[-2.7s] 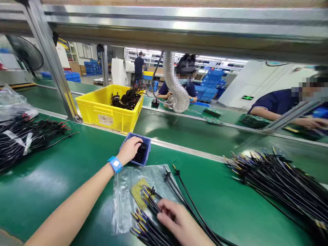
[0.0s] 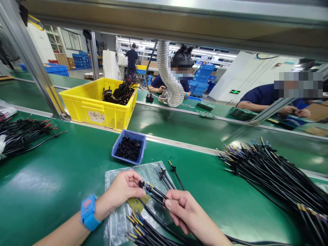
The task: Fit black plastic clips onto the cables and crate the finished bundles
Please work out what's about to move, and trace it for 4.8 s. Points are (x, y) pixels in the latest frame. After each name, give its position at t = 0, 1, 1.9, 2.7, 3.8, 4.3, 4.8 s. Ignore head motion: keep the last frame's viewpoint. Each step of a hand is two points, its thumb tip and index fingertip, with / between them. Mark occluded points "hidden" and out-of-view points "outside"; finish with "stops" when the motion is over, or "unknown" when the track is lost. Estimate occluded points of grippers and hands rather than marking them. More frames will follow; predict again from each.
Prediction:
black cable: (160, 195) (161, 196) (160, 207) (161, 200) (155, 194) (170, 183) (170, 183)
black cable: (158, 200) (165, 187) (160, 197) (163, 193) (153, 201) (162, 196) (160, 195)
black plastic clip: (141, 184) (143, 186) (153, 202) (157, 197) (148, 189) (163, 175) (163, 175)
black plastic clip: hidden hidden hidden hidden (138, 149) (143, 180) (145, 183)
left hand: (148, 195)/(142, 183) (147, 196)/(142, 186) (152, 205)/(152, 204) (146, 195)/(153, 185) (138, 145)/(138, 150) (146, 177)/(147, 174) (150, 187)/(148, 179)
right hand: (163, 198)/(170, 211) (165, 195)/(170, 206) (159, 203)/(164, 218) (160, 198)/(163, 208) (160, 203)/(157, 207) (168, 195)/(166, 205) (168, 199)/(162, 200)

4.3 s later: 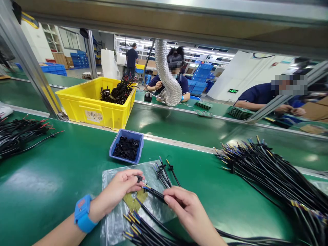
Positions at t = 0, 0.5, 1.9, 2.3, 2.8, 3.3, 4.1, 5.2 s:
black cable: (158, 195) (156, 193) (157, 198) (157, 198) (154, 200) (154, 207) (161, 199) (175, 188)
black plastic clip: (139, 179) (142, 182) (145, 188) (145, 189) (145, 195) (152, 206) (159, 193) (165, 166)
left hand: (142, 176)/(144, 173) (146, 186)/(145, 178) (146, 195)/(143, 178) (147, 199)/(144, 180) (148, 200)/(150, 194) (155, 212)/(158, 207) (150, 199)/(153, 177) (136, 156)/(138, 152)
right hand: (164, 194)/(162, 203) (164, 197)/(159, 198) (161, 204)/(159, 205) (162, 203)/(159, 204) (161, 204)/(154, 201) (153, 203)/(159, 221) (162, 191)/(165, 204) (154, 227)/(156, 231)

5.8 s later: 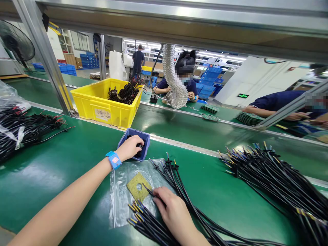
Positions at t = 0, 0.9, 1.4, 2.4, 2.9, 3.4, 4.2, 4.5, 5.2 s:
black cable: (153, 194) (157, 191) (157, 193) (159, 194) (156, 200) (157, 207) (159, 203) (161, 201) (172, 180)
black plastic clip: (140, 146) (145, 181) (144, 182) (151, 187) (149, 196) (155, 206) (156, 201) (156, 200) (168, 163)
left hand: (141, 149)/(145, 146) (145, 188)/(148, 175) (143, 185)/(148, 179) (150, 188)/(152, 192) (152, 195)/(149, 190) (153, 208)/(158, 200) (156, 207)/(159, 186) (154, 204)/(158, 186) (145, 144)/(143, 143)
right hand: (158, 198)/(152, 197) (162, 192)/(158, 196) (162, 196)/(157, 200) (160, 195)/(158, 197) (162, 201)/(157, 200) (156, 202)/(161, 217) (158, 200)/(164, 217) (158, 202)/(162, 213) unknown

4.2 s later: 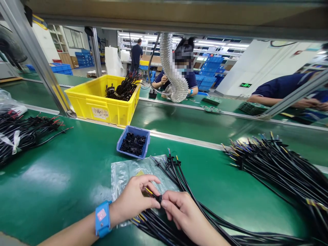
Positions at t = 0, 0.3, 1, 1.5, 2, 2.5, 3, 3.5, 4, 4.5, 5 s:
black cable: (162, 201) (164, 199) (175, 177) (175, 177) hidden hidden hidden hidden hidden hidden hidden
black cable: hidden hidden hidden (157, 193) (155, 189) (153, 191) (154, 189) (163, 184) (161, 189) (161, 196) (163, 193)
black cable: hidden hidden hidden (155, 196) (154, 192) (153, 193) (153, 195) (162, 187) (164, 187) (163, 195) (166, 191)
black plastic clip: (159, 199) (159, 197) (169, 159) (169, 159) hidden hidden hidden hidden hidden hidden hidden
black plastic clip: hidden hidden hidden hidden (137, 147) (128, 159) (135, 166) (142, 171) (148, 177) (149, 180) (150, 182)
left hand: (159, 206)/(161, 183) (156, 202)/(160, 184) (145, 141)/(143, 140) (143, 146)/(144, 146) (141, 149)/(144, 148) (129, 161)/(132, 160) (140, 171)/(140, 165) (145, 174)/(143, 165) (151, 181)/(149, 173) (153, 186)/(150, 179) (153, 188)/(152, 182)

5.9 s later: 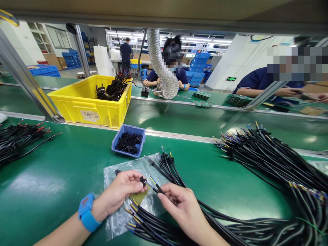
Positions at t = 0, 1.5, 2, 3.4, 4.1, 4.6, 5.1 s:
black cable: (158, 192) (160, 199) (160, 203) (170, 178) (163, 187) stops
black cable: (160, 189) (161, 194) (160, 193) (169, 182) (158, 191) (158, 192) (158, 195)
black plastic clip: (143, 181) (155, 196) (157, 201) (166, 176) (158, 182) stops
black plastic clip: (117, 172) (117, 172) (117, 172) (121, 168) (139, 178) (142, 181) (140, 184)
left hand: (146, 187)/(143, 179) (153, 198)/(157, 199) (155, 200)/(164, 205) (130, 171)/(134, 168) (140, 175)/(143, 175) (144, 191)/(145, 171) (141, 187)/(151, 183)
right hand: (158, 193)/(160, 202) (158, 194)/(163, 207) (156, 196)/(163, 206) (171, 181)/(168, 182) (160, 195)/(158, 196) (162, 196)/(157, 195) (163, 198)/(155, 197)

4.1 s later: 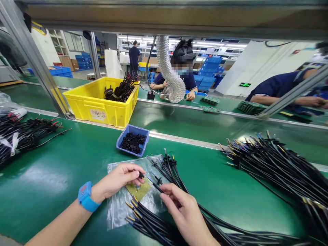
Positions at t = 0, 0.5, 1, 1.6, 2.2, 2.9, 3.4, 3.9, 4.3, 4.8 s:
black cable: (159, 189) (158, 190) (158, 193) (158, 196) (159, 195) (161, 199) (159, 197) (159, 197) (166, 191) (173, 178)
black plastic clip: (141, 176) (144, 179) (143, 182) (146, 187) (150, 190) (157, 197) (156, 194) (156, 195) (157, 179) hidden
left hand: (142, 172)/(145, 173) (145, 188)/(147, 169) (142, 184)/(153, 181) (149, 193)/(151, 185) (150, 193)/(153, 190) (158, 200)/(160, 201) (157, 201)/(158, 195) (157, 200)/(160, 194) (131, 156)/(134, 150) (134, 146)/(136, 148)
right hand: (161, 193)/(158, 194) (162, 194)/(157, 193) (163, 197)/(155, 194) (163, 199)/(157, 196) (161, 197)/(156, 196) (159, 196)/(165, 216) (159, 195)/(161, 206) (158, 195)/(161, 207) (169, 196)/(166, 189) (170, 192)/(167, 190)

